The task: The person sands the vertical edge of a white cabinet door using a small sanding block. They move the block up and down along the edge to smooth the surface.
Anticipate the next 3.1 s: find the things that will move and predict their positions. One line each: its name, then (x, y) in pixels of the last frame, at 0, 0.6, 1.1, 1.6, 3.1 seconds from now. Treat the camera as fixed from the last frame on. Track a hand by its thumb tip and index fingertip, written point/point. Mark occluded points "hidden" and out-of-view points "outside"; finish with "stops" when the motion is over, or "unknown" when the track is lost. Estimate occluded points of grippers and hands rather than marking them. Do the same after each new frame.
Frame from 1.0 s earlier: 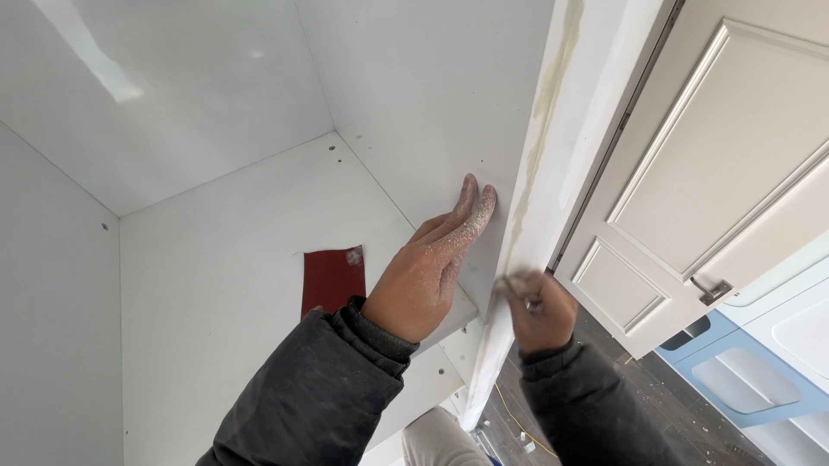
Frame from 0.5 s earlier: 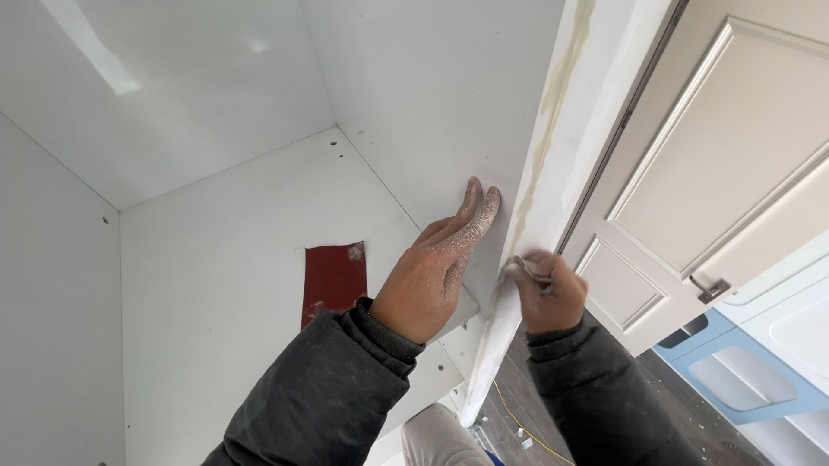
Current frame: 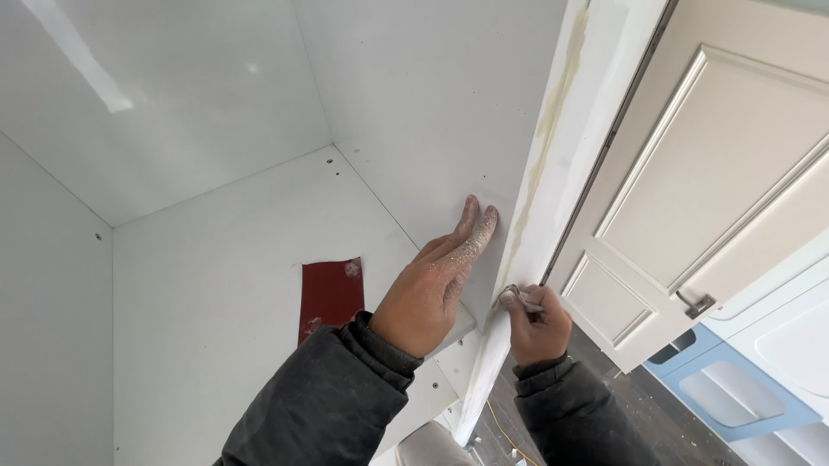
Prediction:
small folded dusty sanding pad: (521, 299) (539, 258) (547, 242) (546, 264) (517, 334)
left hand: (464, 264)/(492, 216) (463, 266)/(494, 216) (468, 269)/(498, 220) (470, 263)/(501, 217) (524, 350)/(519, 317)
right hand: (510, 292)/(533, 319) (525, 251)/(551, 278) (530, 234)/(560, 256) (536, 252)/(550, 274) (518, 334)/(483, 336)

